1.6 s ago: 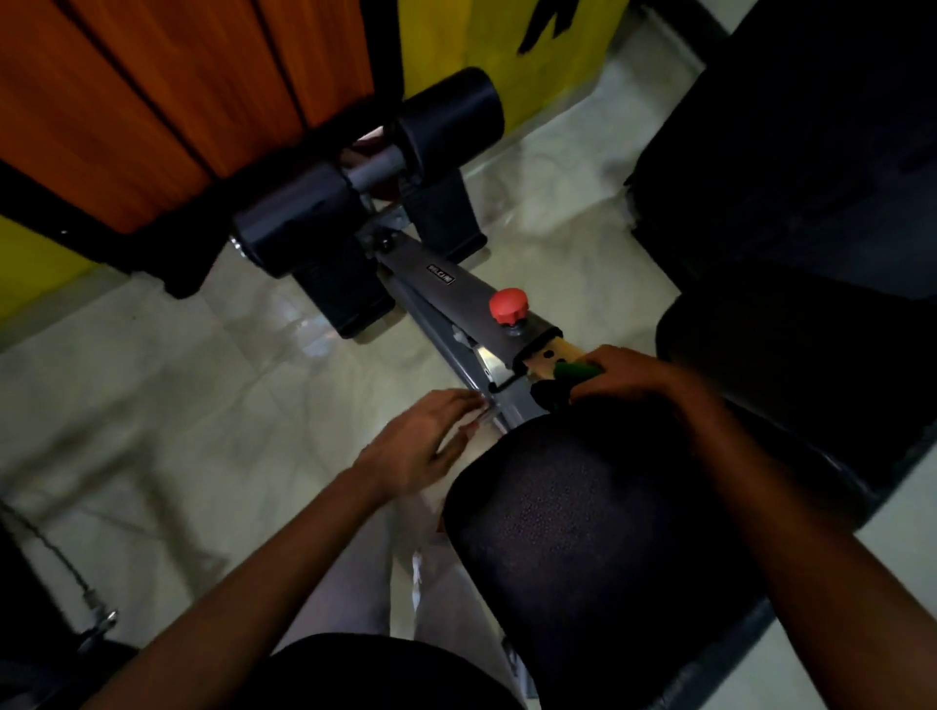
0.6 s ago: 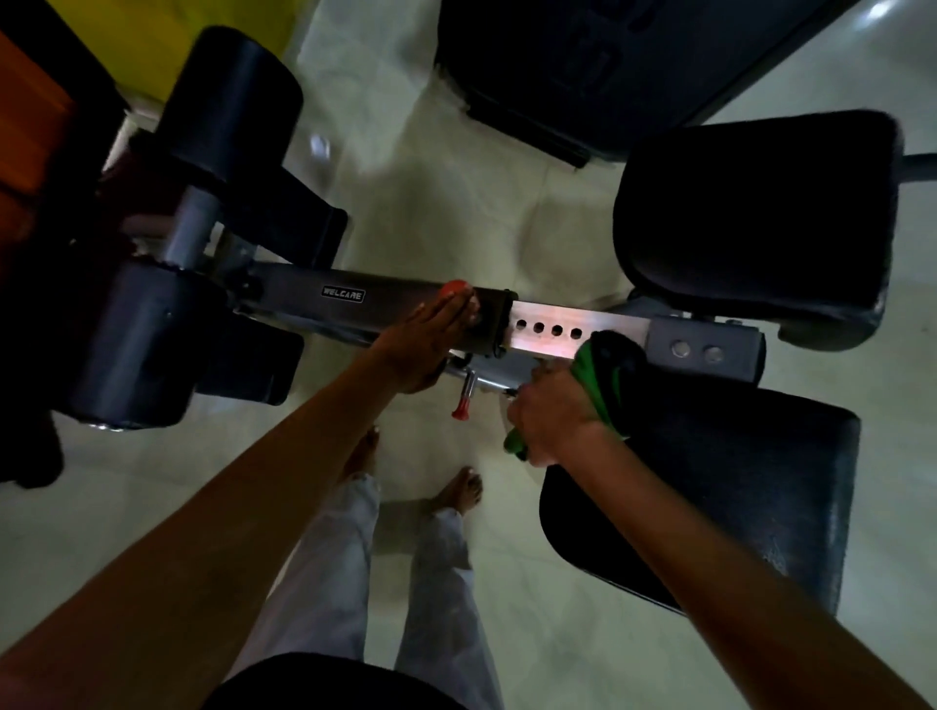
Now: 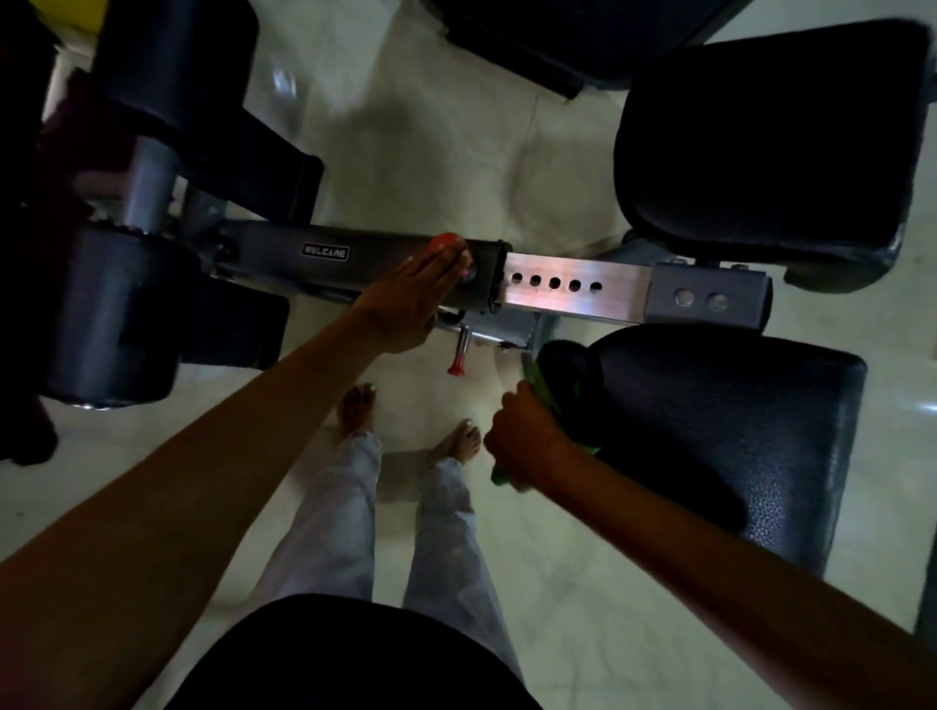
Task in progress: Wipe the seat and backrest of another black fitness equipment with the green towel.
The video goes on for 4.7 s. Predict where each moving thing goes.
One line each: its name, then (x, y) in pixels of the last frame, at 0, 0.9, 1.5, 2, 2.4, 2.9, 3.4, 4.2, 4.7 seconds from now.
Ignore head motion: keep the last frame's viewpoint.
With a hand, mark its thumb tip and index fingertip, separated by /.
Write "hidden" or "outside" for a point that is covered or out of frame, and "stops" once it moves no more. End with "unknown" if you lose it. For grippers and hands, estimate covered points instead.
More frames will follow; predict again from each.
green and black towel: (550, 398) (567, 440) (866, 263) (703, 262) (864, 261) outside outside (932, 223) outside
left hand: (428, 313)/(459, 254) (442, 318)/(457, 256) (688, 180)/(731, 106) (788, 175)/(875, 134) (810, 177)/(891, 141) (865, 163)/(913, 74) (906, 135)/(912, 55) (917, 137)/outside outside/(930, 58)
right hand: (495, 463)/(495, 432) (514, 517)/(505, 486) (819, 248)/(890, 207) (779, 230)/(763, 272) (862, 233)/(925, 256) outside outside (932, 191)/outside (933, 213)/outside

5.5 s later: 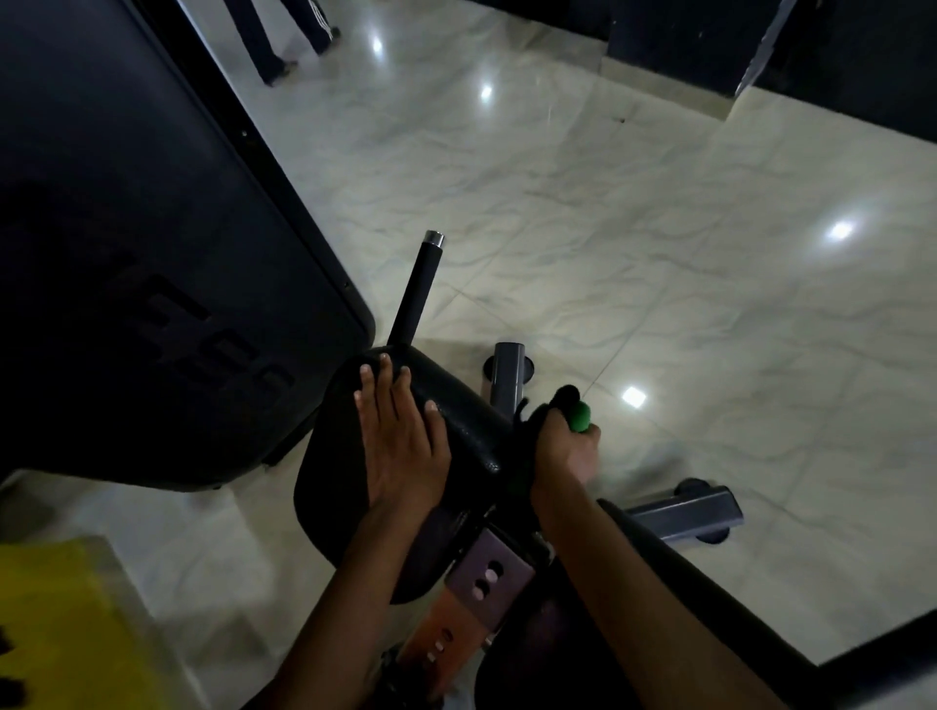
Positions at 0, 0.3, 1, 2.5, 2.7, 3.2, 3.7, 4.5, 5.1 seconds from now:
green and black towel: (556, 436) (550, 457) (503, 390) (446, 437) (448, 496) (445, 491) (432, 488) (409, 561) (402, 517)
left hand: (426, 401)/(400, 368) (427, 397)/(376, 357) (419, 392)/(365, 355) (364, 445)/(352, 384) (355, 444)/(358, 383) (346, 450)/(350, 388) (344, 459)/(343, 399) (328, 462)/(337, 410) (317, 492)/(316, 436)
right hand: (549, 412)/(557, 425) (536, 410)/(537, 413) (462, 362)/(466, 374) (408, 451)/(425, 407) (400, 505)/(418, 458) (417, 493)/(424, 445) (397, 489)/(407, 444) (371, 575)/(359, 548) (383, 539)/(344, 510)

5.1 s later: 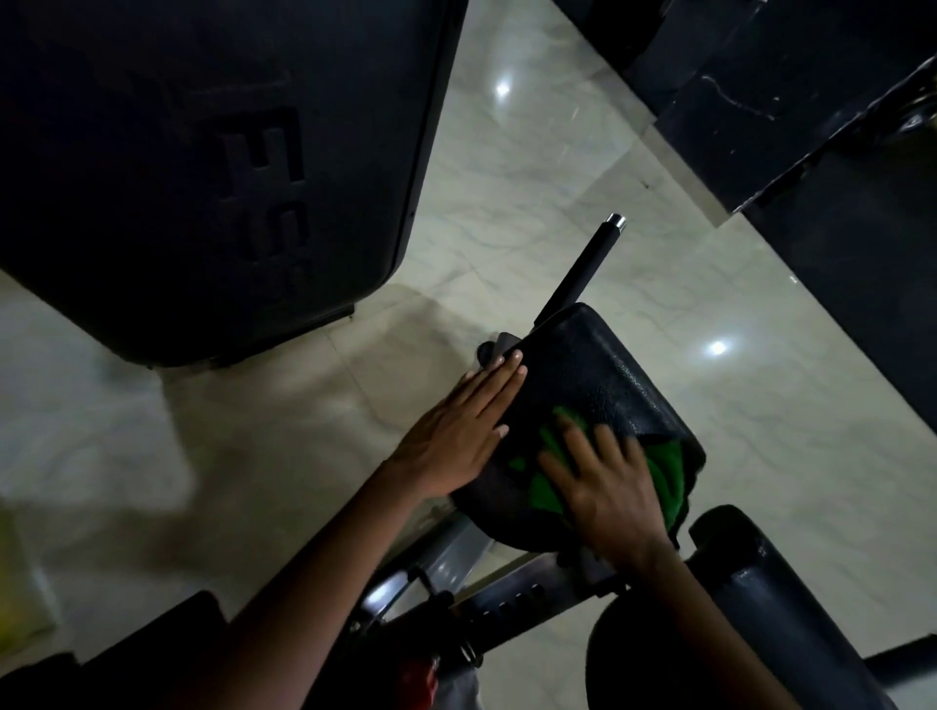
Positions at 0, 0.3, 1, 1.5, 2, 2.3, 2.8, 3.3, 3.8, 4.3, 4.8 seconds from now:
green and black towel: (608, 471) (596, 424) (557, 390) (533, 380) (512, 386) (524, 420) (489, 446) (454, 441) (478, 478) (614, 471) (648, 532)
left hand: (505, 421)/(519, 365) (495, 443)/(485, 389) (489, 459)/(459, 403) (494, 473)/(447, 440) (488, 490)/(439, 460) (492, 502)/(441, 464) (450, 621)/(411, 594) (423, 653)/(397, 642) (431, 666)/(397, 644) (481, 569)/(451, 527) (623, 471)/(635, 416)
right hand: (554, 487)/(545, 447) (534, 433)/(544, 396) (529, 423)/(504, 389) (525, 426)/(486, 397) (520, 441)/(471, 422) (552, 473)/(502, 464) (524, 493)/(479, 490) (450, 483)/(414, 468) (495, 524)/(451, 519) (598, 517)/(569, 478) (663, 511)/(676, 498)

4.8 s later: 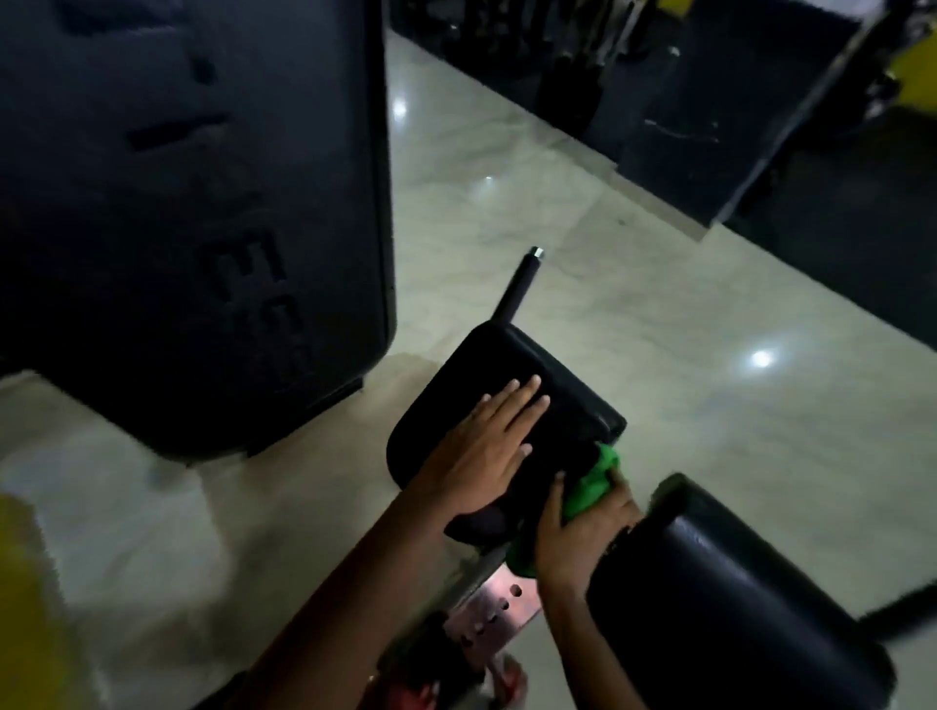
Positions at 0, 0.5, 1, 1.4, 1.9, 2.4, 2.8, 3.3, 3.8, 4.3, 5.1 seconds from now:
green and black towel: (568, 498) (517, 549) (476, 577) (589, 507) (504, 332) (462, 325) (462, 318) (446, 338) (424, 353) (403, 384) (370, 444)
left hand: (529, 444)/(541, 399) (563, 422)/(582, 384) (557, 424)/(577, 382) (554, 423)/(572, 382) (493, 442)/(498, 399) (489, 441)/(467, 398) (474, 440)/(427, 415) (466, 445)/(421, 424) (452, 456)/(411, 450) (437, 544)/(403, 535) (396, 663)/(375, 669)
right hand: (566, 471)/(598, 467) (524, 523)/(548, 513) (488, 544)/(506, 539) (576, 496)/(615, 473) (472, 340)/(481, 311) (439, 352)/(437, 348) (446, 352)/(429, 348) (427, 379)/(405, 369) (411, 393)/(389, 393) (387, 432)/(363, 426) (401, 519)/(370, 498)

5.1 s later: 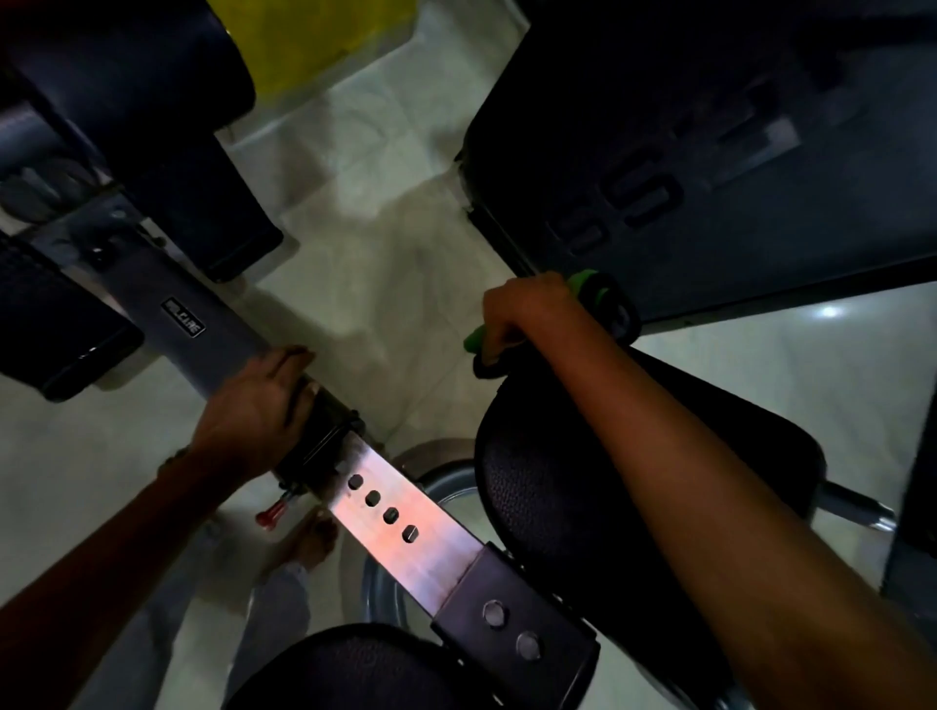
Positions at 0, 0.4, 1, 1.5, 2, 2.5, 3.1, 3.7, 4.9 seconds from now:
green and black towel: (574, 310) (543, 332) (535, 342) (500, 380) (485, 406) (348, 420) hidden hidden outside
left hand: (314, 384)/(302, 361) (312, 383)/(308, 369) (307, 396)/(305, 361) (293, 408)/(289, 354) (257, 431)/(265, 373) outside/(41, 298) unknown
right hand: (483, 366)/(496, 324) (463, 394)/(473, 352) (449, 402)/(462, 364) (417, 439)/(423, 403) (394, 440)/(392, 395) (243, 325)/(337, 298) unknown

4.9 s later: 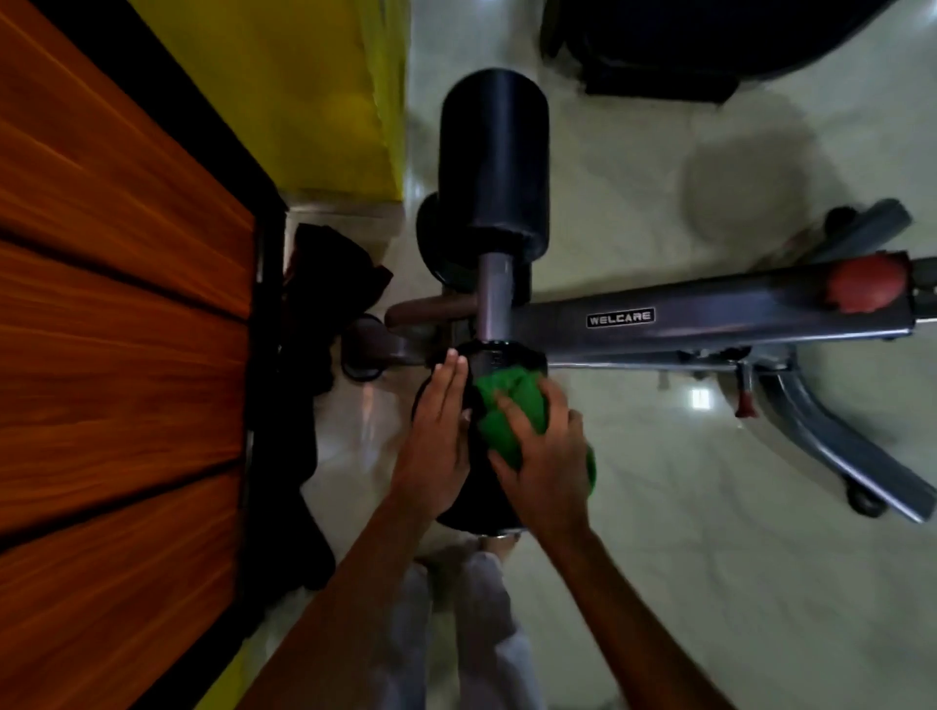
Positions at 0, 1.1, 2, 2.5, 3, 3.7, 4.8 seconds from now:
green and black towel: (524, 417) (586, 442) (544, 379) (550, 388) (549, 422) (548, 378) (547, 374)
right hand: (495, 446)/(505, 390) (573, 425)/(583, 388) (521, 384)/(531, 343) (531, 396)/(542, 352) (519, 429)/(533, 385) (521, 392)/(535, 348) (525, 386)/(539, 344)

